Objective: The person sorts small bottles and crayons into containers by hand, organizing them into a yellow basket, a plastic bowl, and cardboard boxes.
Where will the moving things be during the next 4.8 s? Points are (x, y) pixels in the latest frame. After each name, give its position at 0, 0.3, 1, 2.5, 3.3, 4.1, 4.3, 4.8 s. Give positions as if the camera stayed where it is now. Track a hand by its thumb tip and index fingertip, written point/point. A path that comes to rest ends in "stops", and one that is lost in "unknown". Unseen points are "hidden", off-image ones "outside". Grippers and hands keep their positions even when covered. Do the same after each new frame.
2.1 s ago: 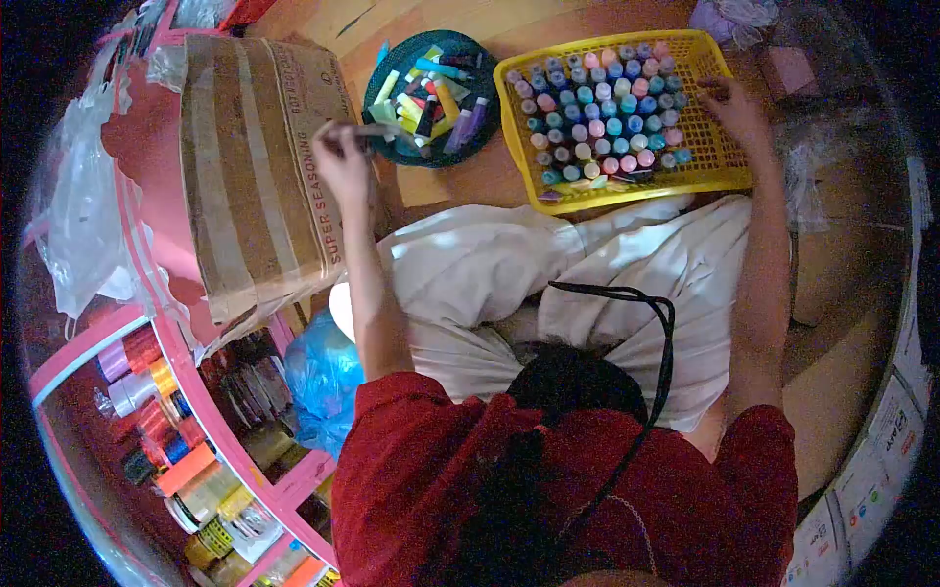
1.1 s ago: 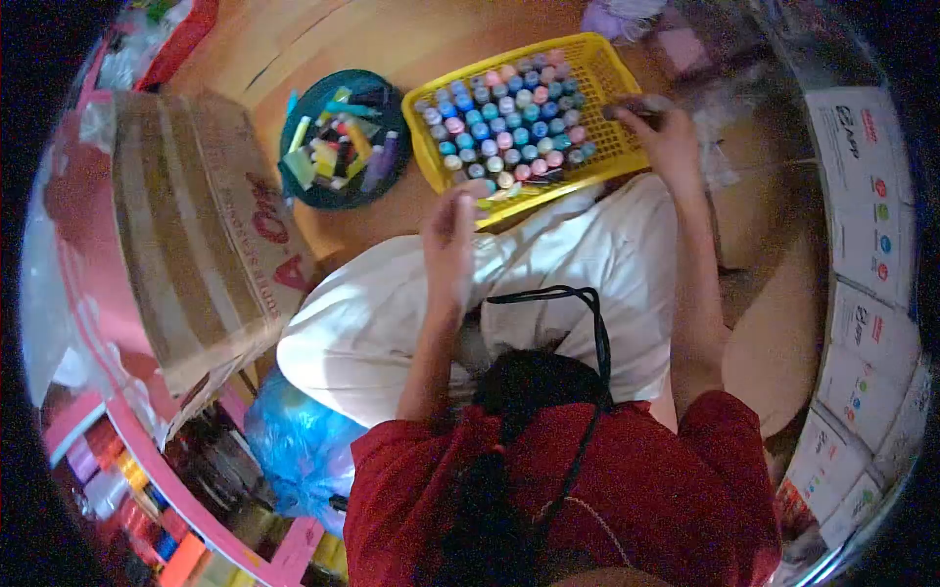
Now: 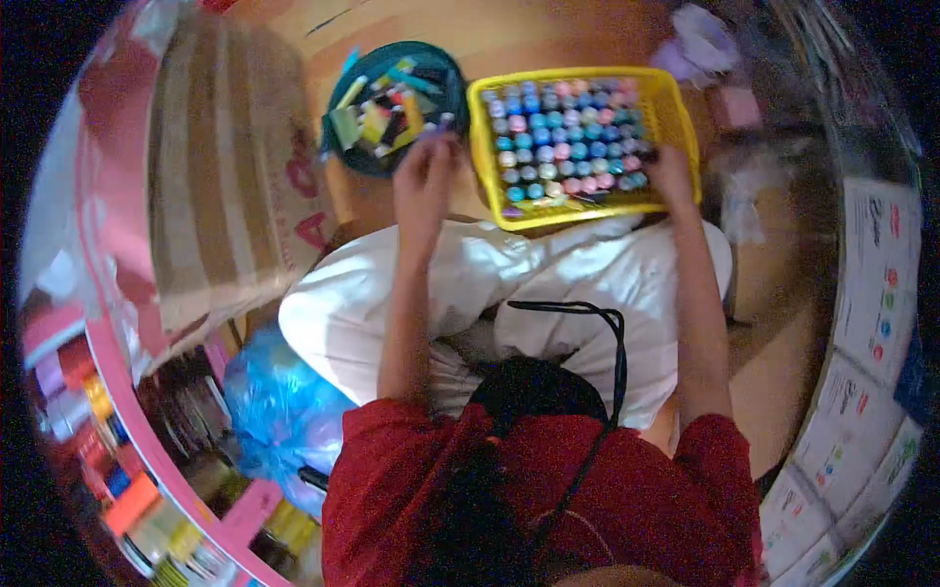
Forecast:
turquoise paint tube: (350, 62) (350, 62) (350, 62) (350, 62) (350, 62) (350, 62) (343, 65) (594, 143)
left hand: (443, 147)/(449, 143) (322, 114)/(323, 108) (321, 121)/(320, 122) (523, 182)/(527, 185) (446, 132)/(450, 135) (332, 88)/(322, 92) (331, 85)/(319, 86) (527, 161)/(536, 134)
right hand: (640, 164)/(646, 150) (657, 161)/(659, 147) (664, 144)/(668, 135) (642, 174)/(653, 156) (651, 177)/(650, 158) (658, 162)/(662, 148) (660, 156)/(662, 146) (630, 197)/(630, 158)

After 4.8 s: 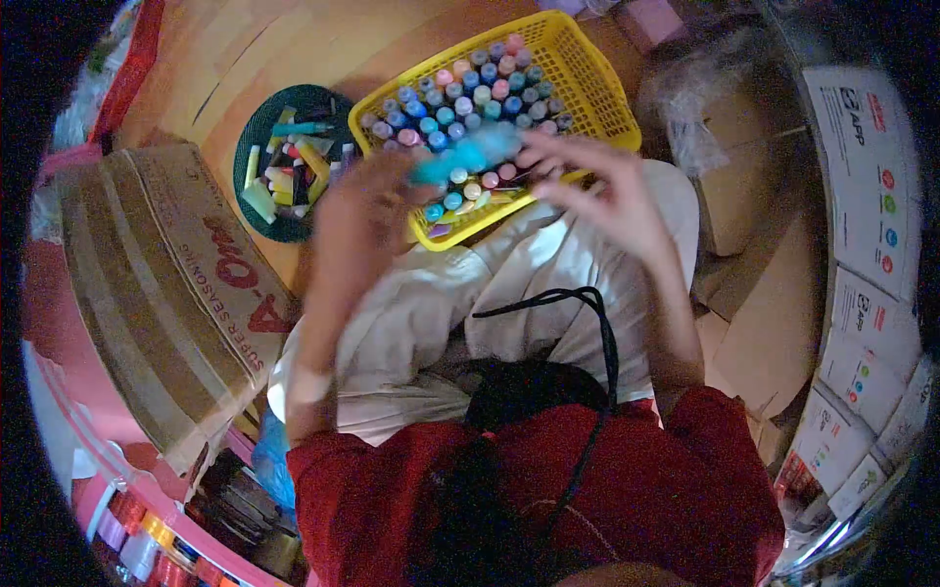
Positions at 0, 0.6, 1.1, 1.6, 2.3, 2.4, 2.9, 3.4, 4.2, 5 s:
turquoise paint tube: (461, 156) (584, 123) (575, 134) (579, 137) (579, 137) (579, 137) (579, 137) (579, 137) hidden hidden
black paint tube with white cap: (300, 183) (300, 183) (300, 183) (299, 178) (298, 171) (290, 180) (524, 261) (557, 182) (527, 190) (527, 190)
yellow paint tube: hidden hidden hidden hidden hidden hidden (298, 227) (298, 227) (274, 224) (351, 216)
left hand: (414, 191)/(411, 158) (494, 212)/(500, 202) (489, 209)/(496, 200) (313, 166)/(310, 153) (308, 175)/(289, 174) (304, 181)/(287, 179) (510, 267)/(514, 246) (467, 254)/(477, 245) (300, 217)/(297, 212) (344, 248)/(331, 241)
right hand: (539, 191)/(525, 143) (585, 139)/(588, 121) (586, 129)/(579, 121) (593, 146)/(584, 118) (609, 92)/(608, 82) (628, 93)/(625, 80) (569, 275)/(563, 258) (585, 180)/(577, 165) (558, 178)/(564, 163) (526, 223)/(519, 203)

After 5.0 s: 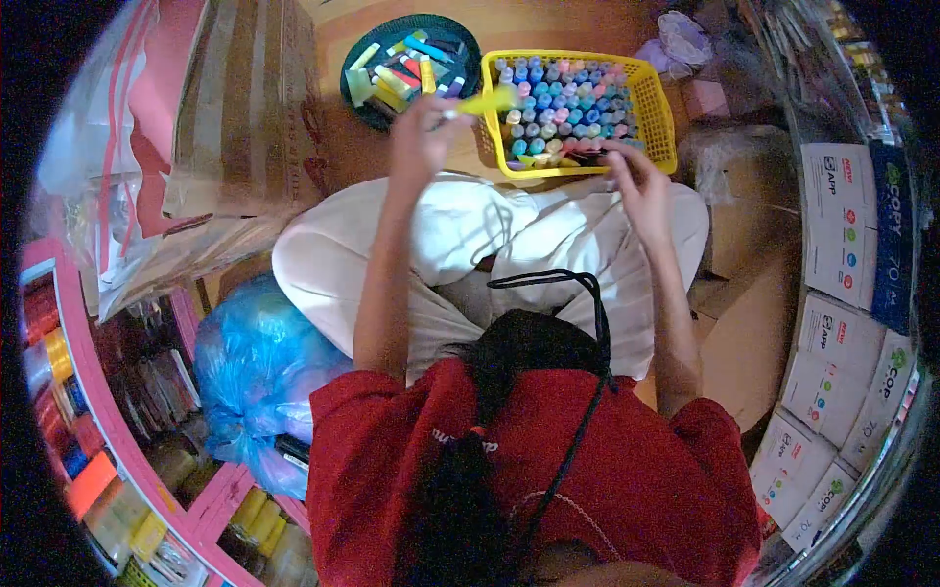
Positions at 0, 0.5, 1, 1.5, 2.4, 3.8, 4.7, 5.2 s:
yellow paint tube: (483, 103) (644, 154) (636, 162) (627, 159) stops
pale yellow paint tube: (391, 79) (391, 79) (391, 79) (391, 79) (401, 68) (651, 158) hidden hidden
left hand: (467, 120)/(456, 112) (541, 157)/(543, 150) (541, 157)/(544, 154) (432, 89)/(436, 86) (402, 87)/(385, 78) (585, 201)/(589, 197) (536, 145)/(537, 140) (425, 55)/(431, 42)
right hand: (612, 156)/(607, 148) (669, 162)/(669, 157) (634, 161)/(635, 154) (633, 164)/(634, 153) (643, 154)/(645, 147) (652, 163)/(653, 154) (655, 147)/(663, 144) (667, 141)/(669, 140)

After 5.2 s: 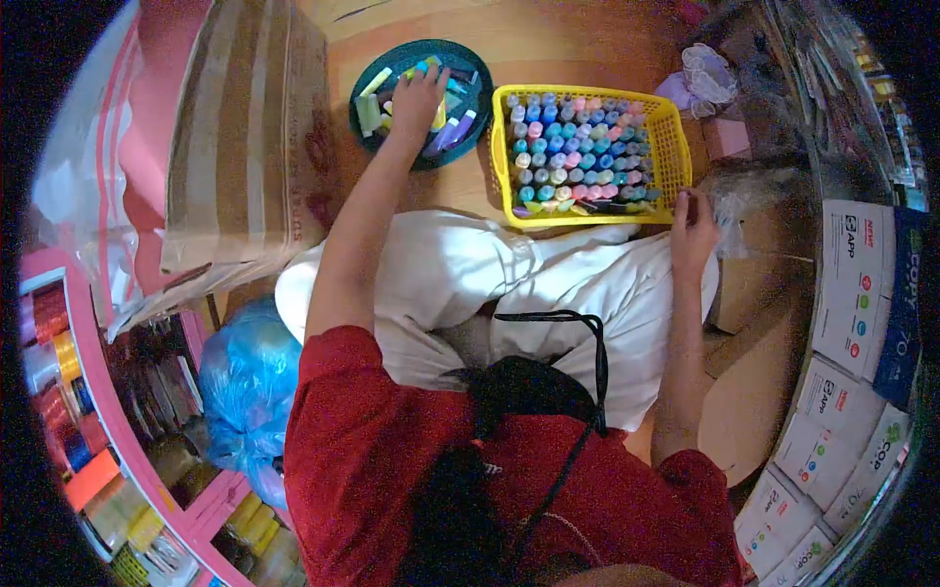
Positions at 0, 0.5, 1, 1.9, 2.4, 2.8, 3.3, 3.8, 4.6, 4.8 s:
teal blue paint tube: (441, 75) (426, 62) (620, 219) (649, 111) stops
grey paint tube: hidden hidden hidden hidden hidden hidden (392, 91) (590, 125) (666, 130) (652, 130)
left hand: (435, 86)/(442, 72) (417, 86)/(413, 75) (597, 235)/(599, 214) (557, 211)/(564, 205) (548, 207)/(558, 198) (416, 108)/(416, 99) (386, 95)/(378, 95) (566, 154)/(561, 131) (558, 151)/(571, 143) (558, 150)/(569, 143)
right hand: (682, 194)/(684, 191) (685, 194)/(686, 187) (613, 234)/(617, 222) (642, 122)/(653, 111) (640, 128)/(647, 113) (664, 122)/(670, 115) (671, 116)/(677, 113) (604, 147)/(603, 125) (654, 137)/(665, 135) (644, 141)/(655, 135)

